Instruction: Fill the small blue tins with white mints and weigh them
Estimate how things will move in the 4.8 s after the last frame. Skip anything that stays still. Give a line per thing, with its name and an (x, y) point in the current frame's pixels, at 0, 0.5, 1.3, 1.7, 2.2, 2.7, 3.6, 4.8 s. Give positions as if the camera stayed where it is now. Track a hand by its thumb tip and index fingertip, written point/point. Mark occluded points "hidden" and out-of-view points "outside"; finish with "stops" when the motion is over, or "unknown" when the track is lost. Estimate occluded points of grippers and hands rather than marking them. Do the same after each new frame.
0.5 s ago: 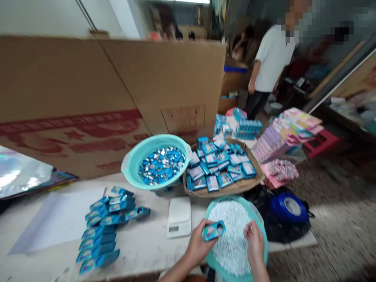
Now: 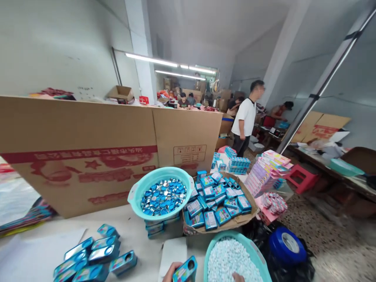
small blue mint tin: (203, 273) (185, 275) (222, 272) (226, 272) (229, 269) (220, 281) (175, 253) (176, 251)
handful of white mints: hidden hidden (239, 263) (238, 260) (243, 254) (245, 275) outside hidden

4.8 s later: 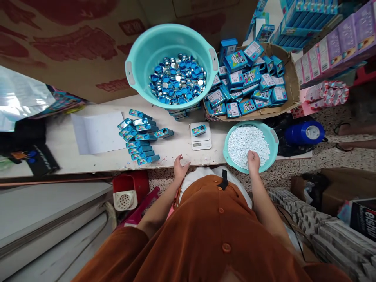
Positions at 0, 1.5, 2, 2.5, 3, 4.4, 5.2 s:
handful of white mints: hidden (234, 137) (210, 125) (207, 123) hidden hidden hidden
left hand: (189, 162)/(182, 155) (174, 160)/(173, 159) (165, 160)/(165, 158) (167, 160)/(167, 160) (166, 160)/(167, 161) (195, 138)/(192, 136) (203, 130)/(202, 130)
right hand: (248, 151)/(248, 153) (240, 127)/(237, 133) (219, 117)/(214, 122) (217, 116)/(210, 124) (213, 115)/(205, 121) (243, 148)/(241, 149) (228, 152)/(231, 151)

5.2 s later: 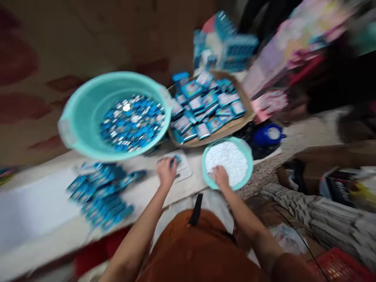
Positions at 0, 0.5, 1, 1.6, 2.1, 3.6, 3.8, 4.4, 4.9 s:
right hand: (209, 173)/(211, 171) (211, 166)/(215, 172) (230, 164)/(230, 171) (222, 163)/(222, 164) (195, 150)/(192, 154) (193, 144)/(189, 152) (214, 151)/(210, 158) (229, 161)/(225, 163) (203, 160)/(201, 157)

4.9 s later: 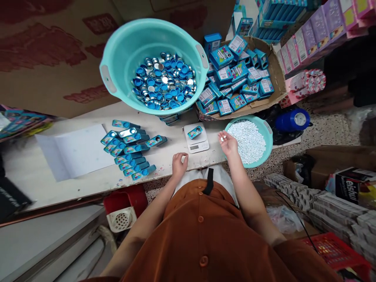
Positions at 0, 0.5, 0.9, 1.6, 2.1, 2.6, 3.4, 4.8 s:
left hand: (187, 156)/(187, 156) (183, 155)/(184, 154) (180, 155)/(182, 155) (176, 156)/(178, 156) (176, 156)/(178, 156) (190, 141)/(189, 139) (195, 133)/(194, 132) (175, 156)/(176, 154)
right hand: (225, 134)/(225, 132) (211, 123)/(205, 124) (211, 119)/(202, 121) (210, 121)/(199, 121) (209, 124)/(201, 124) (240, 143)/(239, 143) (231, 142)/(235, 137) (199, 131)/(199, 130)

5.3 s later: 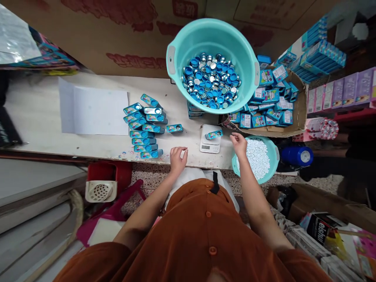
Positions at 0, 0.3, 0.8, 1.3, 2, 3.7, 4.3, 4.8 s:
small blue mint tin: (214, 135) (214, 135) (214, 135) (217, 133) (175, 133) stops
small blue mint tin: hidden hidden hidden hidden hidden (264, 130) (255, 152) (232, 136)
left hand: (187, 151)/(188, 150) (191, 147)/(192, 146) (203, 144)/(204, 143) (220, 139)/(220, 131) (176, 139)/(178, 133) (263, 137)/(260, 129) (255, 159)/(252, 150) (231, 145)/(229, 135)
right hand: (231, 135)/(232, 134) (248, 153)/(248, 153) (250, 163)/(249, 162) (249, 161)/(249, 160) (243, 163)/(243, 161) (256, 146)/(260, 143) (253, 151)/(250, 152) (264, 151)/(260, 153)

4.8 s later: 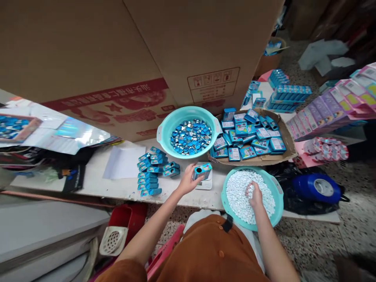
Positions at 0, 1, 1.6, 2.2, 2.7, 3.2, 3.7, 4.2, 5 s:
small blue mint tin: (203, 168) (244, 197) (244, 194) (245, 193) (248, 194) (250, 193) (251, 195) (252, 195) (244, 196)
handful of white mints: (250, 190) (257, 196) (255, 193) (256, 192) (257, 192) (259, 191) hidden hidden hidden
left hand: (202, 177)/(201, 168) (241, 202)/(249, 192) (243, 199)/(249, 189) (245, 198)/(251, 188) (246, 199)/(253, 189) (248, 199)/(254, 188) (250, 201)/(256, 190) (252, 201)/(256, 189) (240, 201)/(243, 191)
right hand: (251, 182)/(250, 186) (264, 188)/(261, 191) (261, 185)/(257, 187) (265, 183)/(257, 185) (270, 184)/(259, 185) (271, 184)/(259, 188) (275, 185)/(261, 188) (274, 187)/(260, 188) (262, 187)/(260, 185)

